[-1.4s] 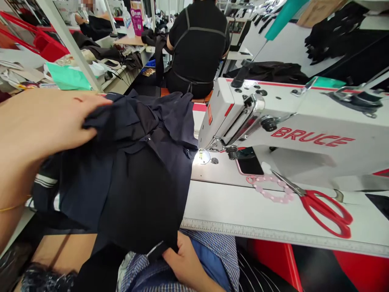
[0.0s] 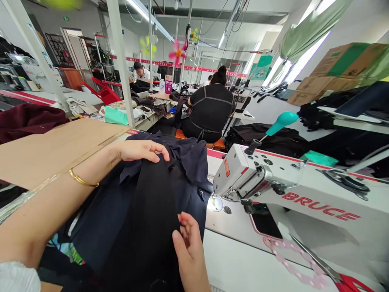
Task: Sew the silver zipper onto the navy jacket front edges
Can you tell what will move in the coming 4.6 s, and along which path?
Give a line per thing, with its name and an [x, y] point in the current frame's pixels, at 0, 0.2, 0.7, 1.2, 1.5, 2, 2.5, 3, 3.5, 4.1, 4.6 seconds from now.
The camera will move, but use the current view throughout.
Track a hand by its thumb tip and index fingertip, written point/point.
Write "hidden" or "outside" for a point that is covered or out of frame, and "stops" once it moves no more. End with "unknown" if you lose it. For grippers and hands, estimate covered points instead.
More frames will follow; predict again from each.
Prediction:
navy and black jacket: [143, 213] [142, 216] [139, 210] [146, 193] [144, 189] [142, 189] [141, 189] [141, 191] [141, 189] [144, 188] [144, 195]
left hand: [162, 163]/[168, 161] [162, 162]/[168, 161] [166, 163]/[174, 163] [172, 222]/[170, 194] unknown
right hand: [177, 227]/[180, 213] [170, 190]/[172, 185] [176, 203]/[179, 195] [181, 220]/[180, 215] [176, 201]/[176, 205] [180, 214]/[181, 217] [183, 199]/[182, 204] [178, 210]/[177, 210] [182, 204]/[181, 205] [181, 241]/[180, 241] [180, 273]/[181, 275]

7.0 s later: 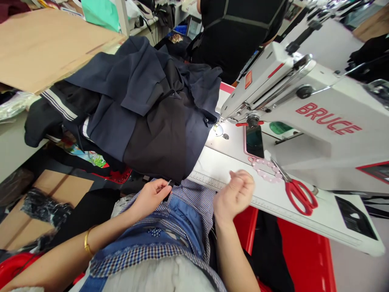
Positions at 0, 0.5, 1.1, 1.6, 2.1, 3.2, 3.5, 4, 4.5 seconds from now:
silver zipper on black tape: [171, 183] [171, 192] [168, 191] [171, 187] [172, 185] [177, 201] [174, 201] [175, 196] [177, 195]
left hand: [172, 187]/[169, 194] [177, 203]/[176, 192] [175, 199]/[176, 194] [173, 188]/[173, 197] [171, 189]/[170, 200] [180, 201]/[178, 205] [180, 198]/[182, 198] [178, 196]/[183, 197] [178, 197]/[181, 202]
right hand: [237, 177]/[230, 180] [181, 201]/[180, 193] [196, 161]/[193, 163] [197, 174]/[198, 169] [226, 166]/[221, 169] [194, 207]/[191, 211] [199, 201]/[195, 206] [220, 195]/[212, 202] [185, 194]/[182, 194]

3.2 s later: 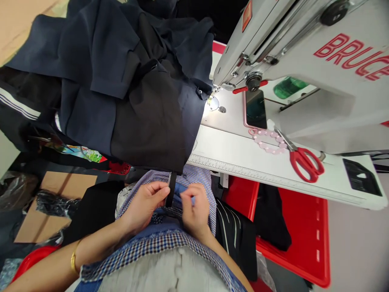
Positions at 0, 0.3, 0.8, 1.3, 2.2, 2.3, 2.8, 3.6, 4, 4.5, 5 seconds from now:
silver zipper on black tape: [171, 188] [168, 188] [170, 182] [173, 181] [180, 185] [181, 183] [183, 184] [188, 177] [194, 181] [192, 181] [190, 177]
left hand: [173, 188]/[173, 191] [173, 185]/[177, 184] [173, 183]/[179, 183] [173, 184]/[177, 188] [179, 182]/[179, 194] [180, 181]/[181, 192] [184, 179]/[183, 190] [190, 167]/[197, 169] [197, 176]/[197, 187] [185, 166]/[193, 166] [182, 164]/[189, 165]
right hand: [190, 192]/[187, 196] [195, 185]/[191, 190] [217, 176]/[209, 185] [180, 180]/[177, 179] [181, 196]/[181, 193] [183, 195]/[182, 194] [214, 191]/[211, 193] [186, 184]/[182, 192] [198, 180]/[195, 178] [234, 192]/[230, 197] [240, 187]/[236, 188]

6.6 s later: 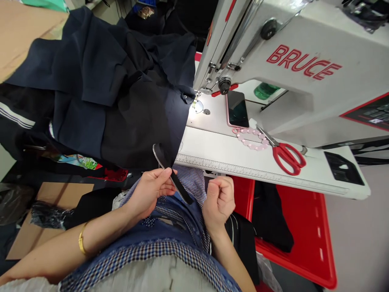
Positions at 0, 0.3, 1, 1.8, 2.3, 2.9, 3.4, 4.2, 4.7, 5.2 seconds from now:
left hand: [174, 170]/[178, 174] [178, 174]/[180, 179] [172, 168]/[171, 179] [178, 177]/[176, 188] [176, 181]/[170, 193] [168, 172]/[164, 181] [168, 174]/[165, 184] [173, 171]/[170, 180] [173, 173]/[170, 180] [178, 179]/[173, 189]
right hand: [206, 183]/[202, 185] [184, 188]/[180, 187] [198, 187]/[196, 174] [179, 183]/[179, 182] [186, 198]/[181, 205] [180, 197]/[177, 196] [220, 192]/[216, 200] [205, 196]/[205, 209] [203, 194]/[197, 199] [185, 197]/[182, 195]

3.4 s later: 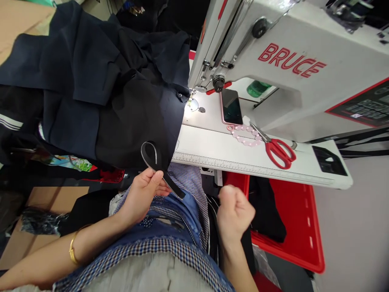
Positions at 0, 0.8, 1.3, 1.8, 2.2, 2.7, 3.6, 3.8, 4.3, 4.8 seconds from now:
navy and black jacket: [103, 92] [103, 92] [103, 92] [103, 92] [103, 92] [103, 92] [106, 104] [107, 104] [109, 97] [111, 64]
silver zipper on black tape: [165, 175] [168, 173] [168, 177] [169, 174] [163, 179] [127, 177] [146, 126] [147, 126] [147, 124] [166, 110]
left hand: [165, 172]/[162, 182] [170, 169]/[168, 178] [170, 171]/[167, 178] [175, 177]/[170, 187] [165, 178]/[164, 187] [118, 166]/[131, 155] [134, 82]/[128, 83] [137, 85]/[132, 84] [134, 77]/[139, 65] [179, 81]/[187, 88]
right hand: [216, 187]/[213, 195] [202, 192]/[203, 204] [200, 190]/[195, 196] [182, 194]/[179, 192] [235, 196]/[228, 201] [193, 190]/[188, 188] [162, 108]/[158, 105] [162, 110]/[158, 107] [169, 107]/[162, 103] [139, 115]/[134, 108]

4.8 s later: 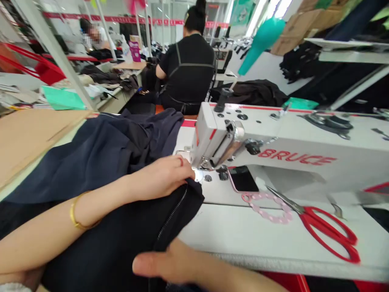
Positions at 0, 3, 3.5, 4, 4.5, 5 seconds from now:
navy and black jacket: [112, 191] hidden [140, 178] [130, 186] [135, 182] [137, 179]
silver zipper on black tape: [170, 219] [214, 235] [213, 236] [226, 248] [214, 216] [218, 213]
right hand: [137, 260]/[134, 216] [214, 222]/[214, 228] [215, 233]/[218, 241] [231, 228]/[227, 236] [218, 194]/[216, 197] [224, 190]/[221, 192]

